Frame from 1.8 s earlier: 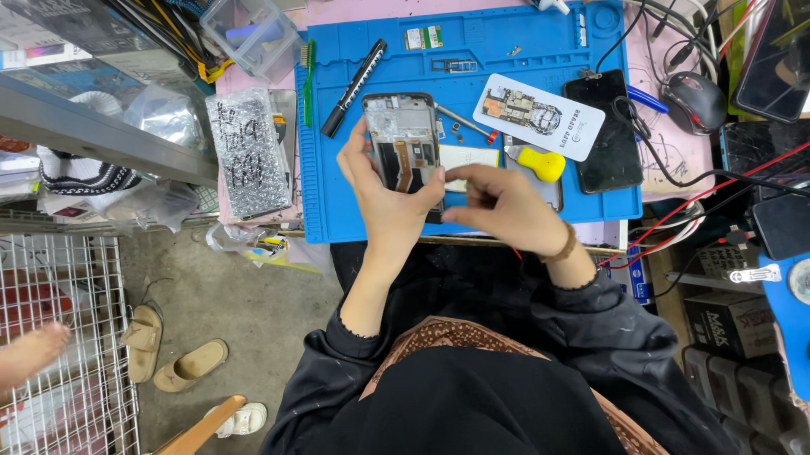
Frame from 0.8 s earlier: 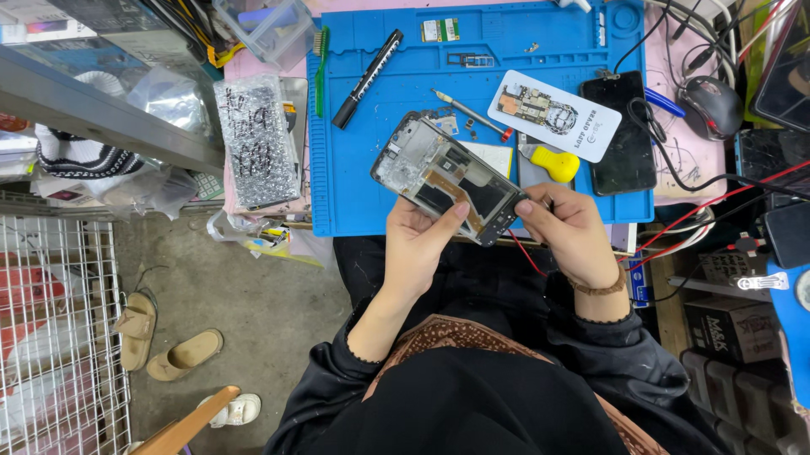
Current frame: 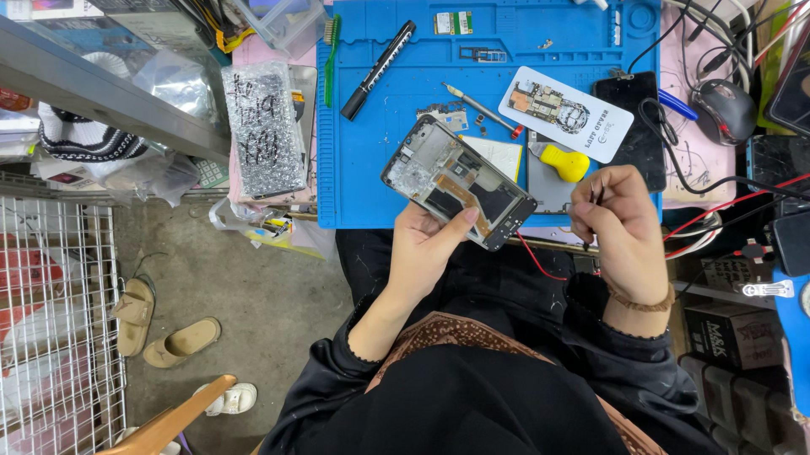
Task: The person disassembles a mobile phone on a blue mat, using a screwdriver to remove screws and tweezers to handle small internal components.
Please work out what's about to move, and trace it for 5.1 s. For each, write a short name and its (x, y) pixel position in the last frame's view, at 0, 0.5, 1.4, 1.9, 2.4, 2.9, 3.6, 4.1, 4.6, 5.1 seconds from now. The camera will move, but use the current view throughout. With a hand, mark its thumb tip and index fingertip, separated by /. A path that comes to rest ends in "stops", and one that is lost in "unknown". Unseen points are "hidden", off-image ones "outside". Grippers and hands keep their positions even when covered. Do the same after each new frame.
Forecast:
opened phone frame with orange flex cable: (458, 182) (466, 191) (421, 191) (420, 197) (415, 190) (433, 192) (451, 170) stops
red-capped precision screwdriver: (483, 110) (483, 110) (483, 110) (483, 110) (483, 110) (496, 105) (592, 186) (520, 149) (530, 124) (540, 97)
black tweezers: (596, 202) (578, 191) (480, 136) (475, 86) stops
left hand: (469, 216)/(467, 198) (474, 220)/(475, 208) (435, 218)/(424, 190) (434, 224)/(421, 201) (427, 217)/(414, 197) (441, 220)/(434, 204) (448, 201)/(449, 188) (443, 215)/(431, 160) (457, 206)/(450, 132) (467, 199)/(458, 150)
right hand: (583, 202)/(593, 186) (562, 196)/(575, 171) (486, 151)/(481, 123) (489, 185)/(490, 170) (526, 135)/(525, 119) (515, 125)/(521, 103) (605, 131)/(601, 125) (511, 180)/(513, 143) (509, 158)/(514, 118) (531, 101)/(537, 76)

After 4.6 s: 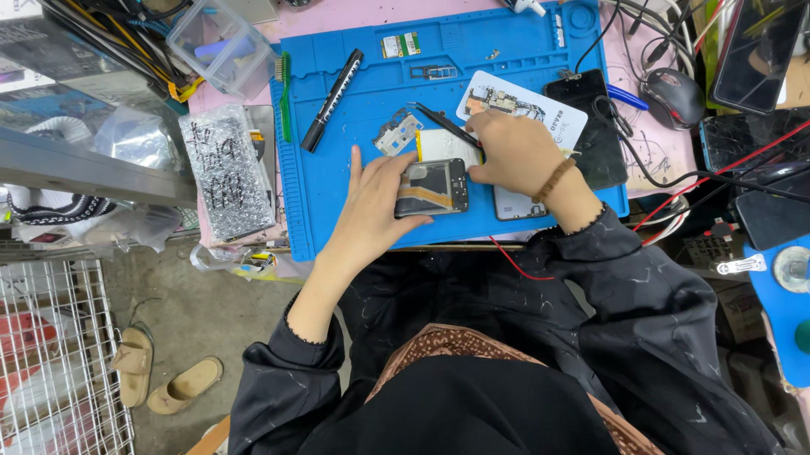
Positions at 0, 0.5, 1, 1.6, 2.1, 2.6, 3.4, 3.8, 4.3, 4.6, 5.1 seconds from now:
red-capped precision screwdriver: (483, 141) (488, 115) (507, 122) (491, 125) (486, 131) (487, 126) (478, 134) (465, 133) (465, 128) (471, 144) (457, 143)
left hand: (429, 224)/(412, 154) (437, 217)/(422, 170) (443, 204)/(422, 149) (473, 224)/(442, 157) (451, 174)/(447, 168) (370, 150)/(367, 135) (460, 193)/(458, 167) (461, 192)/(459, 167) (456, 178)/(451, 151) (459, 171)/(444, 128) (461, 148)/(453, 143)
right hand: (474, 171)/(475, 132) (485, 115)/(487, 91) (522, 106)/(527, 83) (505, 110)/(521, 91) (508, 113)/(525, 91) (503, 114)/(519, 93) (493, 122)/(502, 103) (459, 136)/(466, 110) (469, 141)/(479, 116) (474, 141)/(489, 113) (462, 144)/(463, 124)

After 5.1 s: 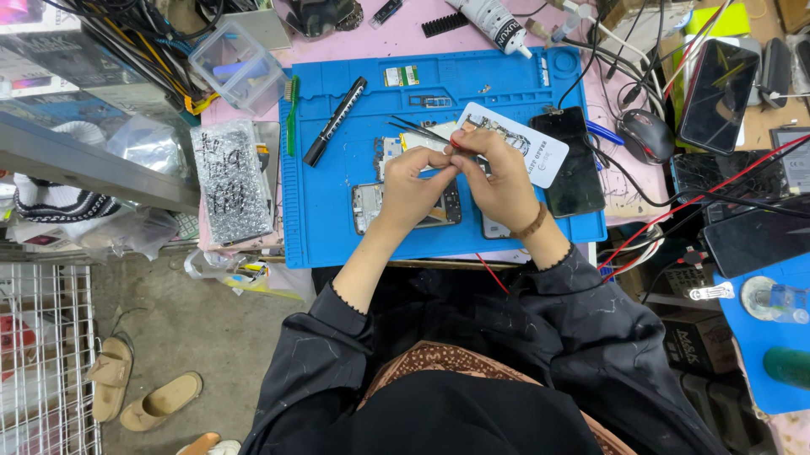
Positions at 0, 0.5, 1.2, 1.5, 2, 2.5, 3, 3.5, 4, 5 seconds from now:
red-capped precision screwdriver: (453, 152) (458, 144) (460, 144) (460, 136) (461, 142) (462, 139) (465, 141) (469, 142) (488, 135) (461, 154)
left hand: (456, 166)/(449, 161) (460, 160)/(453, 142) (461, 165)/(458, 131) (452, 161)/(454, 150) (460, 160)/(454, 156) (463, 161)/(457, 154) (466, 167)/(451, 154) (460, 178)/(446, 163) (422, 162)/(424, 159) (368, 162)/(364, 158)
right hand: (457, 160)/(459, 140) (456, 146)/(462, 124) (459, 150)/(464, 124) (451, 150)/(463, 119) (456, 157)/(468, 129) (459, 152)/(467, 122) (459, 148)/(468, 118) (467, 145)/(477, 111) (488, 137)/(515, 101) (460, 152)/(468, 124)

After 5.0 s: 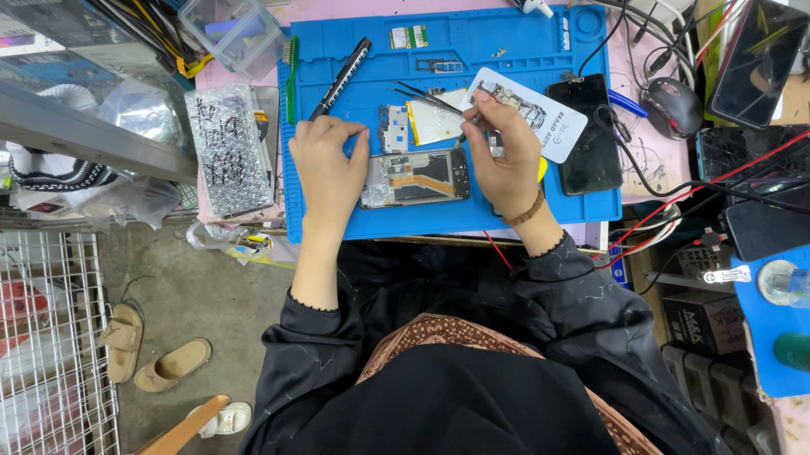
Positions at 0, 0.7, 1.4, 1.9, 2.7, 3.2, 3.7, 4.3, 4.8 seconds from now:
red-capped precision screwdriver: (468, 130) (469, 122) (457, 115) (466, 120) (466, 119) (466, 119) (479, 113) (493, 116) (496, 134)
left hand: (366, 136)/(362, 131) (462, 143)/(465, 95) (461, 136)/(450, 132) (466, 133)/(454, 131) (462, 144)/(462, 130) (464, 140)/(458, 127) (465, 150)/(463, 124) (458, 152)/(452, 146) (364, 135)/(369, 122)
right hand: (467, 127)/(477, 97) (467, 128)/(472, 99) (458, 123)/(457, 94) (460, 129)/(468, 97) (470, 126)/(465, 85) (464, 133)/(464, 95) (476, 123)/(488, 78) (493, 118)/(525, 73) (494, 138)/(518, 94)

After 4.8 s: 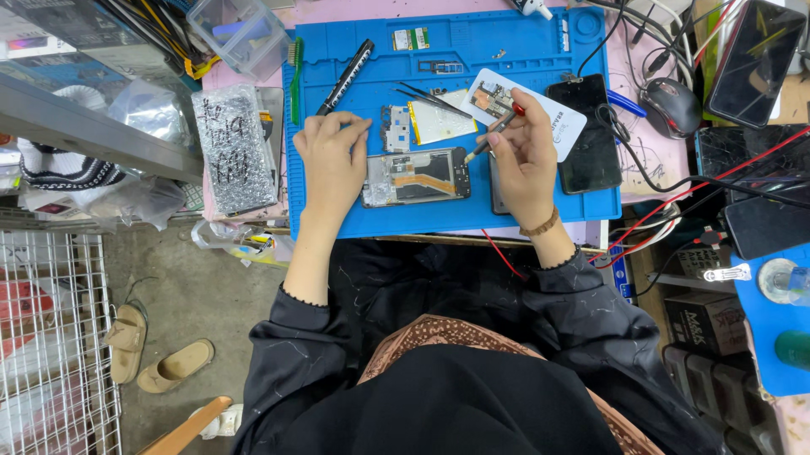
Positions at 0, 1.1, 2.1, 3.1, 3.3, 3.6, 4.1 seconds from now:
red-capped precision screwdriver: (494, 133) (462, 135) (467, 132) (475, 127) (469, 132) (480, 134) (502, 136)
left hand: (364, 135)/(369, 122) (466, 158)/(466, 125) (474, 146)/(458, 141) (470, 161)/(466, 134) (469, 159)/(460, 148) (461, 170)/(455, 166) (460, 169)/(456, 164)
right hand: (492, 137)/(516, 93) (464, 142)/(462, 110) (466, 141)/(466, 109) (475, 137)/(476, 99) (468, 150)/(466, 114) (479, 142)/(493, 104) (502, 137)/(533, 97)

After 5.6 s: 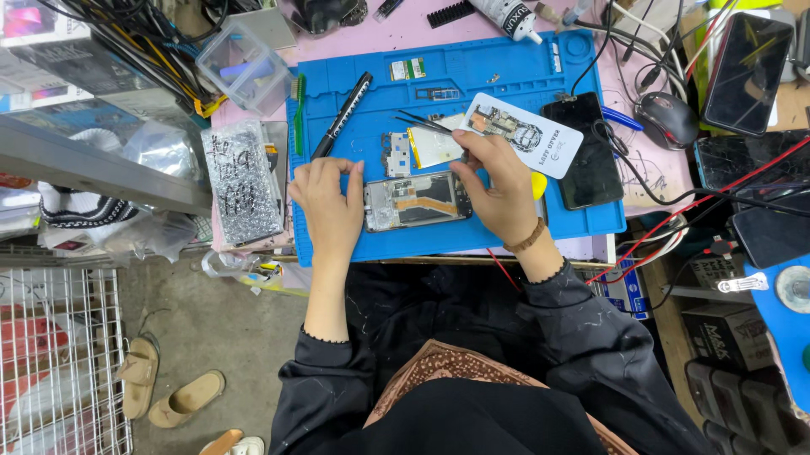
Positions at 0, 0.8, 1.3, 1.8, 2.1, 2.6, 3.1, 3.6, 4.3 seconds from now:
red-capped precision screwdriver: (466, 157) (453, 170) (465, 168) (455, 165) (460, 173) (465, 164) (461, 170) (467, 169) (468, 167)
left hand: (362, 167)/(352, 170) (412, 239)/(396, 187) (412, 236)/(398, 187) (411, 236)/(393, 187) (448, 201)/(450, 172) (465, 180)/(449, 181) (466, 191)/(459, 176) (468, 189)/(461, 174) (467, 192)/(464, 168)
right hand: (452, 167)/(459, 134) (456, 176)/(448, 151) (458, 180)/(463, 151) (462, 180)/(454, 148) (458, 177)/(453, 161) (460, 168)/(462, 141) (468, 178)/(456, 153) (472, 178)/(461, 153) (470, 175)/(464, 144)

